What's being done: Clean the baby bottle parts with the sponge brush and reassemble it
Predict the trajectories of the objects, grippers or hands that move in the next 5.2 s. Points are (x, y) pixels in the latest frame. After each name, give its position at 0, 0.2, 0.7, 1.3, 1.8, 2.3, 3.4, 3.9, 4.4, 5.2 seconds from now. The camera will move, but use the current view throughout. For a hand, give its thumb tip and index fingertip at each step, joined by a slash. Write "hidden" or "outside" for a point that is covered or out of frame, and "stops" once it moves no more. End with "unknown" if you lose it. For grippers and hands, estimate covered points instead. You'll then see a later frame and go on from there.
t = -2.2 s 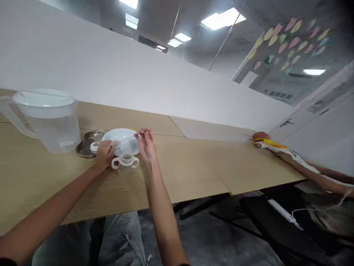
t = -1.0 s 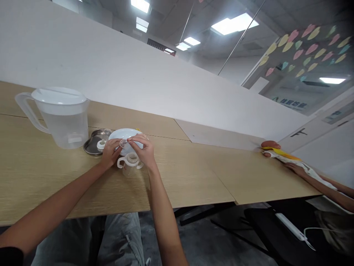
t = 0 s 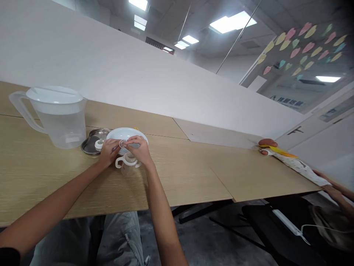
thin wire cleaning brush: (126, 143) (126, 142) hidden hidden hidden (130, 139) hidden hidden hidden (139, 138)
left hand: (123, 145)/(125, 143) (122, 145)/(125, 143) (123, 146)/(125, 146) (124, 145)/(127, 145) (124, 145)/(126, 145) (124, 144)/(125, 146) (126, 145)/(129, 145) (129, 145)/(132, 146) (126, 143)/(129, 142) (122, 142)/(123, 143)
right hand: (122, 144)/(123, 144) (122, 144)/(123, 144) (124, 145)/(121, 142) (124, 144)/(125, 145) (123, 147)/(124, 146) (134, 136)/(133, 138) (159, 133)/(157, 136) (163, 132)/(161, 135) (171, 135)/(168, 138) (147, 137)/(147, 138)

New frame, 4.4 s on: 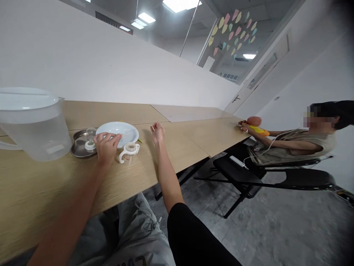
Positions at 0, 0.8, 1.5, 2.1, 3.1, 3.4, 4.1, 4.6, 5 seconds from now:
clear round bottle insert: hidden hidden (115, 128) (129, 127) (133, 140) (132, 141) (132, 141) (130, 144) (132, 146)
left hand: (120, 137)/(122, 136) (114, 138)/(115, 140) (117, 129)/(119, 130) (130, 136)/(131, 131) (124, 137)/(127, 134) (125, 139)/(130, 139) (126, 139)/(131, 138) (125, 139)/(130, 137) (113, 136)/(119, 132)
right hand: (157, 121)/(155, 124) (136, 128)/(136, 129) (117, 131)/(115, 124) (131, 130)/(128, 126) (131, 143)/(129, 142) (132, 143)/(127, 142) (132, 146)/(129, 140) (132, 146)/(128, 142) (134, 144)/(130, 138)

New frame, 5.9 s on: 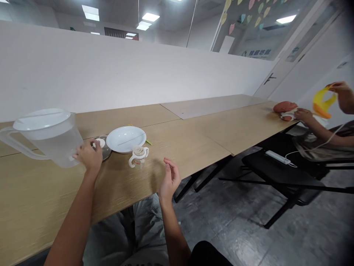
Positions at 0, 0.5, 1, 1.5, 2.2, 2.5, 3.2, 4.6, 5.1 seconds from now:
white collar with nipple: (99, 143) (148, 187) (144, 190) (153, 172) (134, 147) (140, 149) stops
left hand: (97, 141)/(95, 142) (136, 193)/(139, 189) (131, 186)/(129, 185) (137, 167)/(139, 156) (138, 159)/(127, 141) (139, 158)/(129, 143) (139, 156)/(132, 146) stops
right hand: (168, 164)/(164, 161) (150, 187)/(141, 180) (150, 186)/(139, 183) (147, 174)/(149, 164) (132, 151)/(135, 145) (138, 150)/(140, 144) (143, 153)/(141, 150) (135, 151)/(145, 139) (137, 151)/(144, 140)

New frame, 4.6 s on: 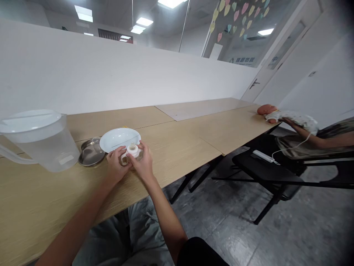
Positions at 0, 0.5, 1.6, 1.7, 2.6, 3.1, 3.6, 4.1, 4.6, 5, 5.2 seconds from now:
clear dome bottle cap: (95, 143) (95, 143) (95, 143) (95, 143) (95, 143) (95, 143) (94, 146) (94, 148) (88, 144) (123, 144) (128, 148)
left hand: (132, 159)/(126, 149) (132, 160)/(126, 149) (101, 149)/(98, 142) (101, 150)/(96, 144) (100, 153)/(99, 157) (100, 155)/(100, 146) (99, 154)/(98, 144) (100, 151)/(97, 148) (95, 143)/(88, 136) (125, 152)/(121, 143) (131, 150)/(129, 143)
right hand: (129, 154)/(139, 141) (131, 153)/(138, 142) (143, 163)/(147, 158) (144, 163)/(147, 158) (143, 163)/(143, 160) (142, 164)/(139, 165) stops

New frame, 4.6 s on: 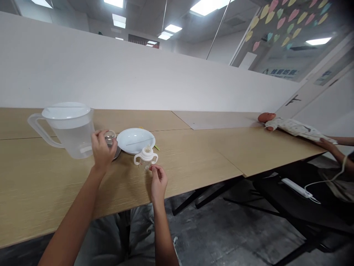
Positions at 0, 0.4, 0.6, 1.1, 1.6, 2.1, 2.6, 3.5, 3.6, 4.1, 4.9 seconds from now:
clear dome bottle cap: (110, 137) (144, 144) (148, 148) (151, 147) (149, 148) (151, 148) (149, 150) (147, 150) (145, 150) (144, 145) (161, 130)
left hand: (114, 138)/(109, 130) (142, 151)/(139, 142) (147, 150)/(146, 143) (150, 156)/(147, 141) (150, 156)/(145, 143) (148, 156)/(146, 146) (143, 159)/(138, 143) (143, 159)/(141, 155) (145, 160)/(141, 154) (147, 159)/(139, 152) (147, 160)/(140, 151)
right hand: (154, 166)/(151, 167) (154, 166)/(150, 166) (154, 166)/(150, 166) (154, 166)/(150, 166) (156, 165)/(154, 163) (146, 144)/(141, 140) (143, 150)/(146, 140) (140, 152)/(149, 141) (140, 152)/(146, 140) (138, 147)/(140, 138) (160, 131)/(166, 128)

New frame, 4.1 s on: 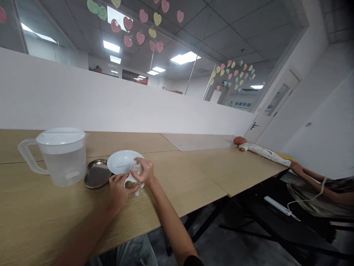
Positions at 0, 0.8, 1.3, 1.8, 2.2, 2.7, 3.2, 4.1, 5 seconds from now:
white collar with nipple: (136, 173) (136, 175) (138, 175) (138, 176) (138, 175) (138, 175) (139, 174) (142, 170) (142, 169)
clear dome bottle cap: (137, 168) (153, 154) (149, 156) (139, 163) (136, 165) (129, 165) stops
right hand: (130, 171)/(132, 161) (150, 154)/(156, 151) (149, 153)/(147, 154) (135, 165)/(136, 165) (137, 168)/(135, 169) (142, 158)/(139, 160) (134, 182)/(135, 171) (148, 162)/(139, 161) (140, 180)/(134, 165)

